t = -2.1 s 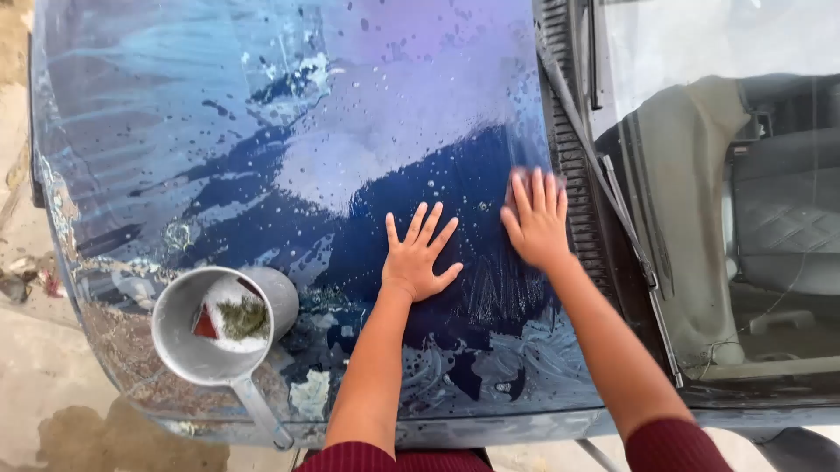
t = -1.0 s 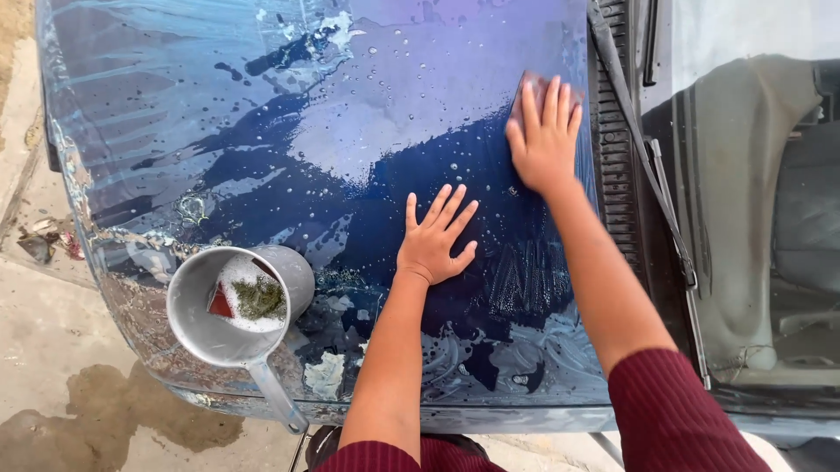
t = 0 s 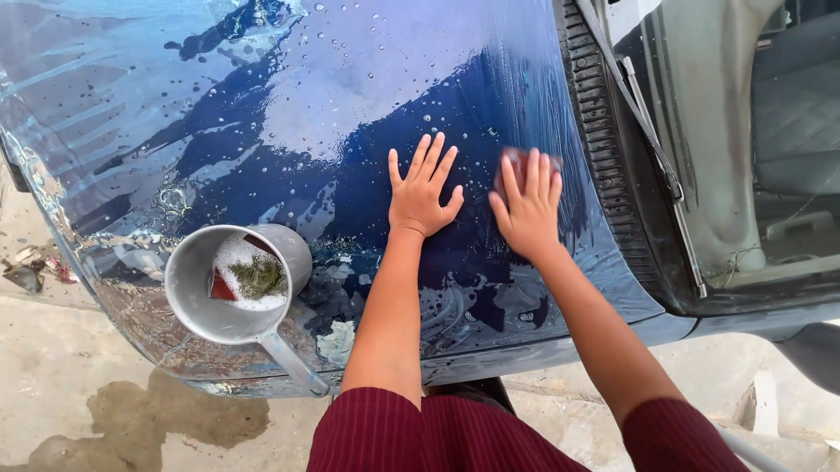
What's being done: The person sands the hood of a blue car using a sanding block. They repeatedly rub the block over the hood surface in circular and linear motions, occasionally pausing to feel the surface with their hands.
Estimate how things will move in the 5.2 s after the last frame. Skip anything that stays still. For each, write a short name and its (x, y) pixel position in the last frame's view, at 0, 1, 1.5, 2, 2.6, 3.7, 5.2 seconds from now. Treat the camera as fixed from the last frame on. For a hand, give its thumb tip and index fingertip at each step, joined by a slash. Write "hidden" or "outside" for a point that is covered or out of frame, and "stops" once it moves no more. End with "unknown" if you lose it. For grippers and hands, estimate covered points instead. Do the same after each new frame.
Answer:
reddish-brown sandpaper pad: (529, 174) (424, 260) (404, 186) (404, 186) (407, 227) (397, 209) (500, 232)
left hand: (458, 187)/(457, 147) (371, 241)/(344, 202) (357, 260)/(343, 232) (369, 228)/(349, 194) (362, 231)/(340, 197) (357, 230)/(341, 197) (407, 226)/(364, 200)
right hand: (491, 196)/(505, 160) (409, 265)/(411, 228) (379, 192)/(388, 173) (361, 157)/(383, 126) (399, 243)/(404, 211) (388, 229)/(396, 193) (457, 242)/(468, 208)

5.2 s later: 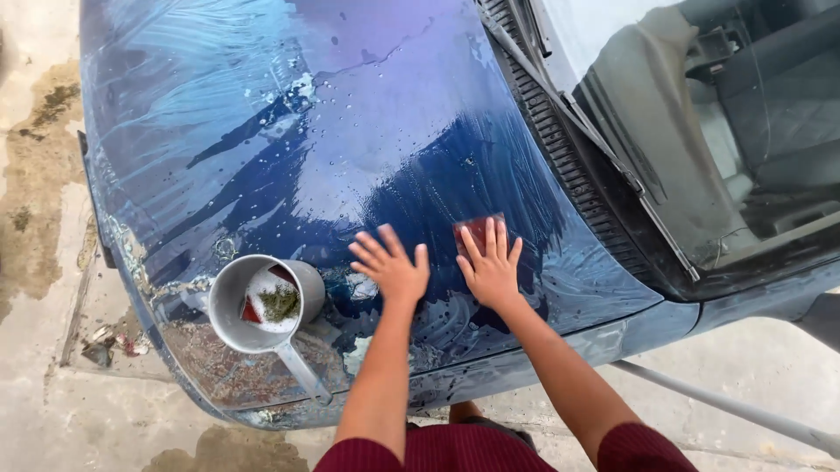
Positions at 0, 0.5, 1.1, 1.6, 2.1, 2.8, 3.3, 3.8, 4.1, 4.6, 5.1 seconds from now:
reddish-brown sandpaper pad: (482, 237) (503, 226) (515, 189) (554, 196) (552, 207) (460, 264) (413, 258) (385, 244) (410, 278) (445, 300) (468, 271)
left hand: (410, 251)/(371, 233) (435, 245)/(406, 221) (437, 246)/(408, 221) (438, 245)/(409, 220) (438, 245)/(407, 220) (400, 278)/(385, 251) (392, 277)/(380, 251) (385, 277)/(365, 254) (385, 278)/(366, 255) (400, 281)/(378, 255) (495, 285)/(479, 253)
right hand: (454, 259)/(459, 229) (479, 250)/(482, 221) (491, 217)/(495, 189) (525, 217)/(531, 190) (523, 226)/(528, 198) (450, 278)/(448, 248) (407, 273)/(406, 242) (383, 270)/(382, 239) (406, 301)/(405, 270) (432, 324)/(434, 295) (587, 250)/(608, 234)

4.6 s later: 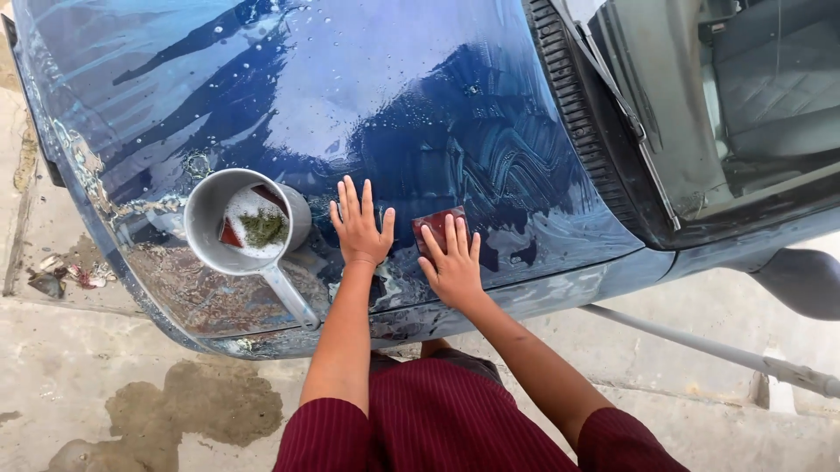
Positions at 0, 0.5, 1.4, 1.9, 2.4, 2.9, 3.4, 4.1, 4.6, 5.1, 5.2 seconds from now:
reddish-brown sandpaper pad: (441, 231) (456, 200) (537, 182) (551, 199) (581, 196) (556, 213) (540, 204) (507, 231) (509, 247) (509, 252) (513, 213)
left hand: (393, 212)/(370, 183) (489, 223)/(476, 189) (560, 224)/(559, 184) (574, 245)/(574, 200) (596, 241)/(604, 201) (571, 247)/(581, 215) (561, 230)/(563, 200) (533, 246)/(532, 220) (534, 260)/(533, 232) (534, 263)/(532, 235) (537, 237)/(535, 209)
right hand: (423, 258)/(426, 229) (582, 194)/(604, 180) (621, 203)/(622, 213) (625, 208)/(622, 227) (634, 211)/(623, 233) (629, 208)/(624, 234) (627, 203)/(622, 227) (620, 202)/(616, 219) stops

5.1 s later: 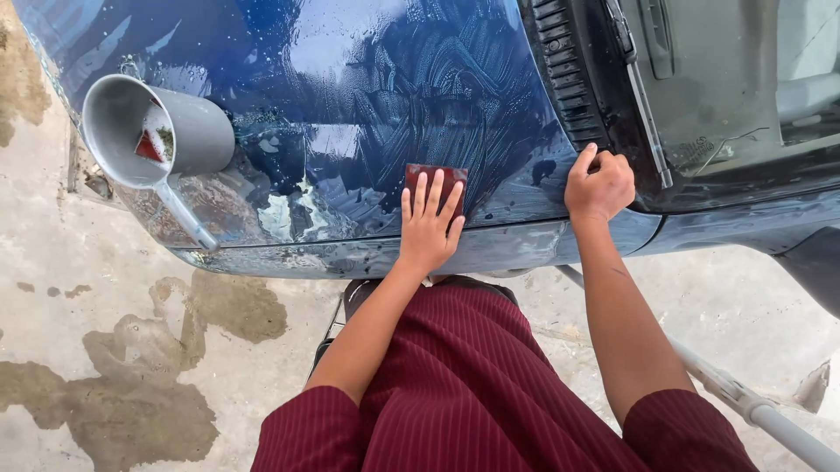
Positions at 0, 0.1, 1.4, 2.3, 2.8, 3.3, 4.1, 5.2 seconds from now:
reddish-brown sandpaper pad: (434, 191) (443, 145) (322, 184) (260, 139) (283, 161) (281, 167) (290, 158) (362, 206)
left hand: (464, 207)/(463, 174) (472, 177)/(468, 142) (352, 200)/(338, 166) (299, 160)/(278, 127) (319, 177)/(296, 144) (322, 177)/(293, 143) (335, 175)/(302, 135) (414, 229)/(384, 183)
right hand: (595, 146)/(590, 168) (596, 146)/(590, 168) (538, 130)/(561, 129) (541, 134)/(563, 134) (540, 131)/(562, 132) (543, 130)/(566, 132) (542, 131)/(565, 132) (540, 132)/(560, 135)

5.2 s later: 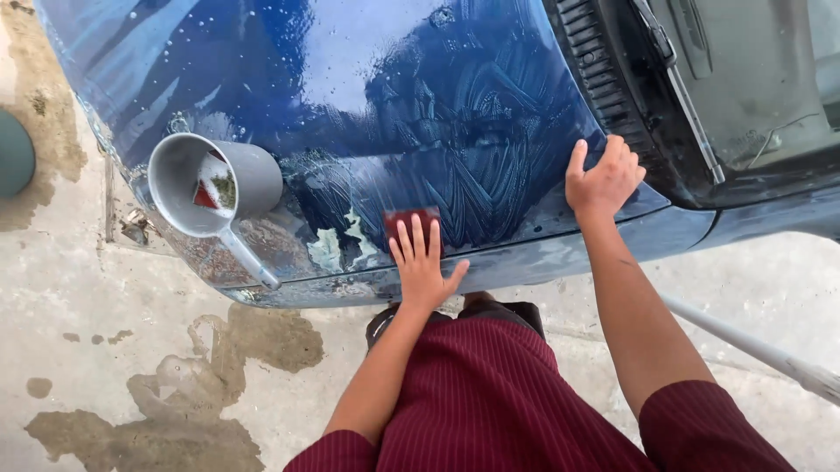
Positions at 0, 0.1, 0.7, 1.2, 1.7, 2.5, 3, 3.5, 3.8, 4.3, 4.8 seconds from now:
reddish-brown sandpaper pad: (413, 233) (412, 226) (464, 233) (495, 196) (547, 194) (600, 176) (604, 147) (561, 135) (617, 203) (601, 213) (540, 204)
left hand: (467, 251)/(433, 209) (464, 249)/(432, 212) (515, 262)/(486, 216) (551, 246)/(523, 195) (582, 257)/(579, 201) (613, 244)/(633, 183) (616, 233)/(638, 171) (603, 205)/(602, 140) (629, 281)/(651, 214) (616, 281)/(626, 219) (562, 262)/(562, 212)
right hand: (584, 143)/(604, 144) (584, 141)/(604, 142) (601, 141)/(611, 135) (666, 186)/(657, 180) (664, 190)/(656, 178) (682, 198)/(666, 178) (685, 202)/(678, 176) (673, 206)/(681, 178) (675, 210)/(689, 181) (671, 205)/(688, 180) (664, 199)/(676, 175)

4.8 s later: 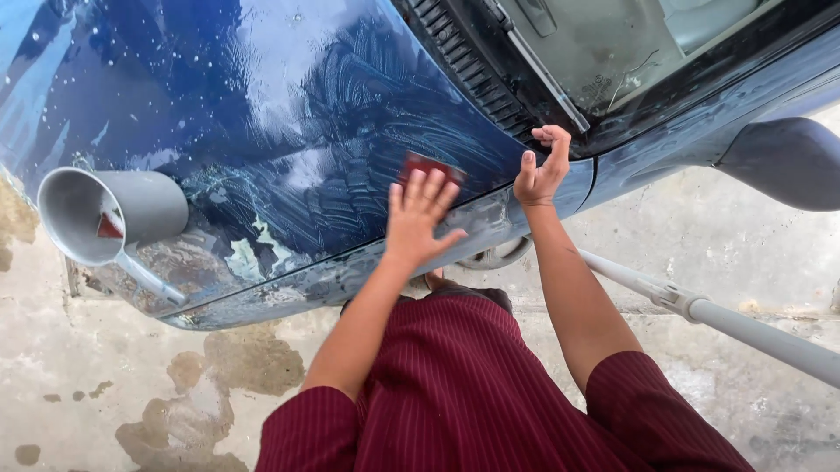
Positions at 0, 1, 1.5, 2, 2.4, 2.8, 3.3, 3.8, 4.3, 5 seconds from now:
reddish-brown sandpaper pad: (429, 182) (446, 136) (381, 13) outside (362, 78) outside (336, 56) (309, 9) outside (342, 37)
left hand: (463, 234)/(450, 185) (325, 164)/(293, 134) (291, 59)/(246, 24) (284, 50)/(238, 15) (274, 50)/(238, 15) (271, 51)/(245, 18) stops
right hand: (530, 154)/(542, 132) (409, 144)/(422, 104) (350, 28)/outside outside (331, 104)/(336, 59) outside (305, 82)/(313, 35) (279, 36)/outside (265, 18)/outside (310, 72)/(316, 24)

